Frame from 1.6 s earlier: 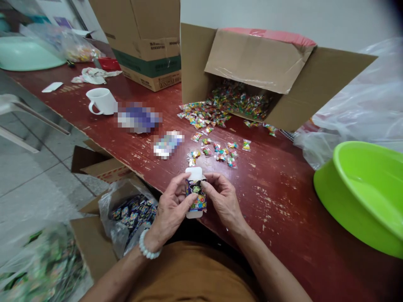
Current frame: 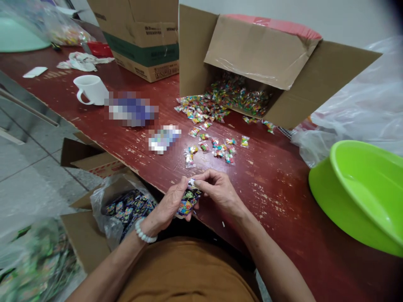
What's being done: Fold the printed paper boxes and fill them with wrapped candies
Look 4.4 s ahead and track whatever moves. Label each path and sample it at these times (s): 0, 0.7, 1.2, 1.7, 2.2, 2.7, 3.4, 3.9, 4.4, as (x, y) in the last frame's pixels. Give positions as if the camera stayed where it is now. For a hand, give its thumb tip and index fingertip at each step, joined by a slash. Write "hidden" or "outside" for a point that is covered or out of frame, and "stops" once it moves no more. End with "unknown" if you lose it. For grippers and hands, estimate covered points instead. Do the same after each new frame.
purple printed paper box: (188, 200) (179, 212) (173, 207) (166, 203) (173, 203) (171, 211) (170, 207) (147, 200) hidden
clear-wrapped colorful candy: (192, 149) (192, 150) (192, 154) (206, 157) hidden hidden hidden hidden hidden
left hand: (188, 178)/(204, 185) (184, 204)/(188, 194) unknown
right hand: (193, 181)/(196, 184) (189, 158)/(186, 153) (189, 157)/(193, 151) (203, 160)/(207, 161) (176, 190)/(181, 196) (177, 192)/(176, 194) (172, 187)/(178, 192) (174, 195)/(171, 187) (187, 183)/(185, 181)

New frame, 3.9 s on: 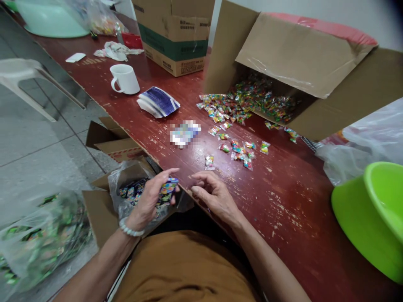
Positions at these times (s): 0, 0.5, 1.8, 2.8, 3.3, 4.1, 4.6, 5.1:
purple printed paper box: (185, 133) (184, 135) (196, 192) (204, 198) (198, 197) (195, 189) (180, 175) (198, 187)
left hand: (170, 176)/(177, 172) (180, 135)/(170, 133) (215, 196)/(212, 197) (210, 184)/(205, 180) (202, 171)/(212, 181) (204, 172)/(206, 168) (187, 167)/(182, 157) (203, 194)/(201, 178)
right hand: (195, 189)/(192, 181) (206, 180)/(203, 178) (208, 183)/(205, 171) (213, 177)/(215, 171) (209, 177)/(205, 179) (209, 169)/(203, 167) (211, 162)/(210, 159) (211, 163)/(215, 160)

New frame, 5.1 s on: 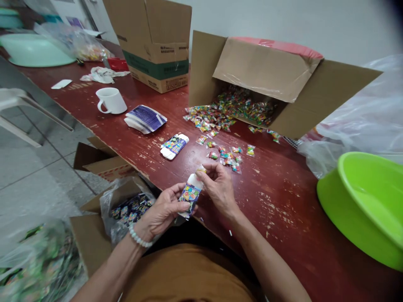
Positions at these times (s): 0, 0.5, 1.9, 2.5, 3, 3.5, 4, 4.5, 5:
purple printed paper box: (189, 198) (189, 199) (150, 191) hidden hidden hidden hidden hidden hidden
purple printed paper box: (174, 145) (174, 145) (174, 145) (174, 144) (196, 195) (192, 200) (201, 191) (200, 205) (194, 203)
left hand: (192, 204)/(191, 188) (192, 181)/(199, 188) (150, 182)/(155, 179) (171, 144)/(161, 148) (194, 205)/(203, 202) (205, 204)/(204, 203) (202, 192)/(190, 174) (199, 190)/(200, 187) (194, 180)/(206, 186)
right hand: (198, 172)/(202, 170) (200, 181)/(199, 174) (194, 193)/(194, 179) (202, 189)/(201, 184) (203, 179)/(200, 175) (200, 193)/(197, 182) (208, 181)/(206, 180) (204, 186)/(206, 185) (201, 188)/(200, 191)

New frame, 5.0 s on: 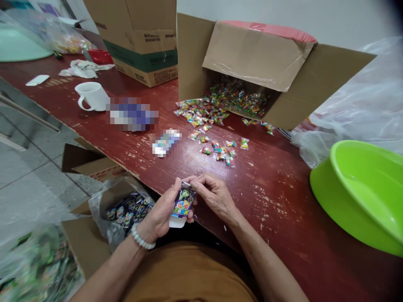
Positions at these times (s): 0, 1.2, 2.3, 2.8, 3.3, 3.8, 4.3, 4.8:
purple printed paper box: (183, 203) (167, 190) (184, 193) (180, 204) (179, 206) (173, 209) (171, 207) hidden
left hand: (184, 178)/(198, 183) (175, 182)/(172, 172) (194, 197)/(195, 182) (183, 178)/(194, 190) (183, 183)/(192, 178) (177, 180)/(193, 179) (174, 189)/(182, 175) (105, 184)/(109, 178)
right hand: (191, 186)/(190, 189) (213, 145)/(215, 145) (200, 174)/(195, 169) (189, 189)/(186, 190) (182, 190)/(185, 192) (184, 199)/(180, 197) (172, 200)/(170, 195) (184, 191)/(183, 177)

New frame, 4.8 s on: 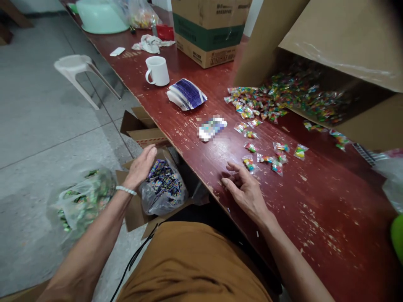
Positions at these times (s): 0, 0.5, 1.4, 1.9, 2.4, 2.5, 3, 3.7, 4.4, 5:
purple printed paper box: (212, 128) (213, 125) (214, 124) (227, 150) (234, 185) (233, 182) (237, 173) (228, 192) (227, 189) (222, 173)
left hand: (157, 149)/(158, 145) (213, 133)/(202, 125) (213, 133)/(204, 126) (218, 160)/(216, 140) (244, 195)/(246, 196) (246, 198)/(243, 196) (244, 182)/(239, 172) (234, 177)/(230, 174) (232, 167)/(238, 191) (235, 168)/(230, 161)
right hand: (224, 179)/(226, 165) (225, 179)/(222, 170) (232, 170)/(233, 160) (243, 153)/(244, 147) (248, 168)/(242, 158) (247, 171)/(241, 157) (247, 169)/(242, 167) (240, 177)/(241, 171) (237, 171)/(235, 175) (248, 162)/(247, 157)

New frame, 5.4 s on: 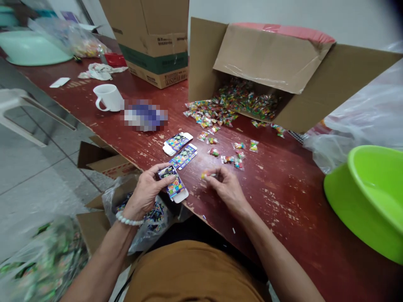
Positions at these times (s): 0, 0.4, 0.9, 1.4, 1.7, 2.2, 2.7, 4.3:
purple printed paper box: (173, 184) (185, 196) (192, 201) (191, 200) (190, 201) (186, 203) (185, 201) (128, 198)
clear-wrapped colorful candy: (205, 176) (197, 184) hidden hidden hidden hidden hidden hidden
left hand: (179, 176)/(172, 166) (187, 198)/(184, 184) (198, 211)/(201, 196) (194, 182)/(202, 188) (194, 184)/(200, 190) (187, 179)/(200, 180) (188, 178)/(201, 185) (139, 191)/(135, 192)
right hand: (205, 177)/(207, 177) (201, 184)/(197, 184) (201, 191)/(197, 190) (203, 181)/(205, 175) (196, 188)/(197, 187) (189, 190)/(191, 189) (189, 189)/(192, 192) (187, 156)/(194, 149)

